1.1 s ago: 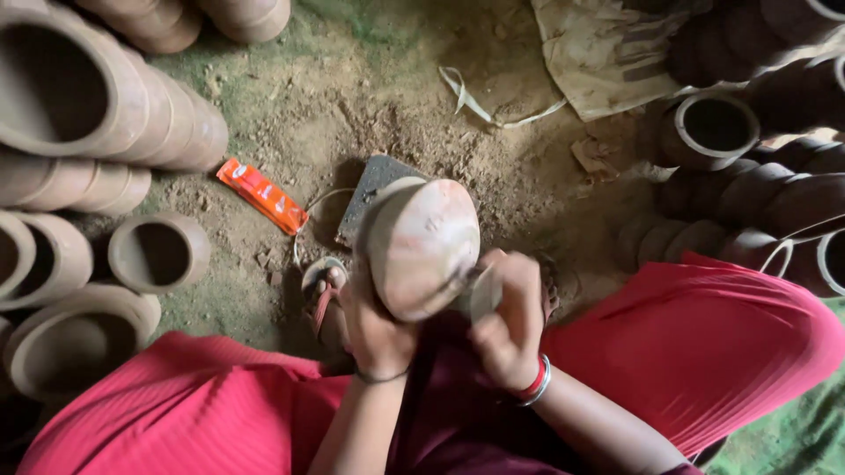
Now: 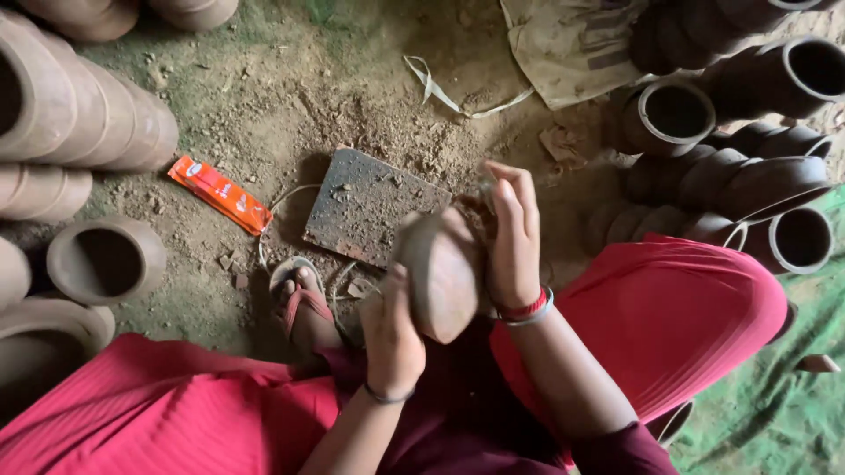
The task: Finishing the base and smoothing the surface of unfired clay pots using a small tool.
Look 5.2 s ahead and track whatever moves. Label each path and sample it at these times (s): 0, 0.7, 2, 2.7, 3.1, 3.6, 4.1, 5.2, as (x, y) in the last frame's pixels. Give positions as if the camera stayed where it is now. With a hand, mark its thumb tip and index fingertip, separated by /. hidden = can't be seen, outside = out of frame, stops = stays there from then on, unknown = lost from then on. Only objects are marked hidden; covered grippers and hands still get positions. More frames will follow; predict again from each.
small unfired clay pot: (437, 273) (394, 241) (424, 239) (460, 265) (429, 254) (406, 247) (381, 244) (438, 255)
metal ring scraping tool: (478, 218) (445, 328) (436, 287) (506, 221) (457, 252) (454, 338) (429, 321) (490, 206)
left hand: (399, 278)/(414, 302) (334, 248)/(369, 226) (372, 250)/(407, 256) (413, 296)/(418, 296) (387, 256)/(417, 267) (338, 246)/(371, 222) (313, 244)/(349, 219) (395, 251)/(420, 280)
right hand: (487, 187)/(476, 173) (417, 340)/(448, 285) (409, 304)/(436, 239) (532, 209)/(496, 190) (446, 270)/(472, 209) (423, 358)/(447, 296) (405, 339)/(420, 284) (483, 218)/(476, 178)

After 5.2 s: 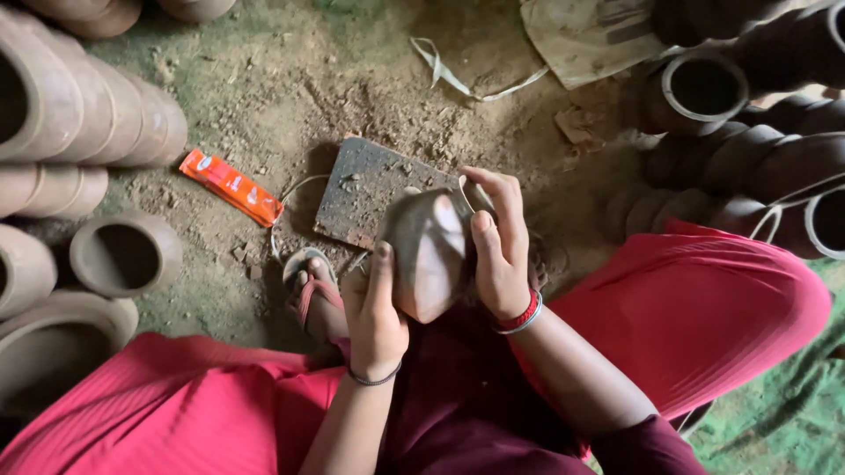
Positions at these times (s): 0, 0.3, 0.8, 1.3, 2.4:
small unfired clay pot: (428, 252) (399, 236) (415, 250) (388, 248) (372, 248)
metal ring scraping tool: (477, 201) (409, 298) (438, 262) (409, 342) (437, 321)
left hand: (385, 250)/(412, 277) (346, 248)/(377, 244) (383, 275)/(401, 278) (338, 269)/(357, 253) (318, 268)/(325, 234)
right hand: (470, 213)/(462, 171) (399, 311)/(426, 252) (410, 299)/(441, 230) (388, 351)/(415, 295) (415, 345)/(445, 287)

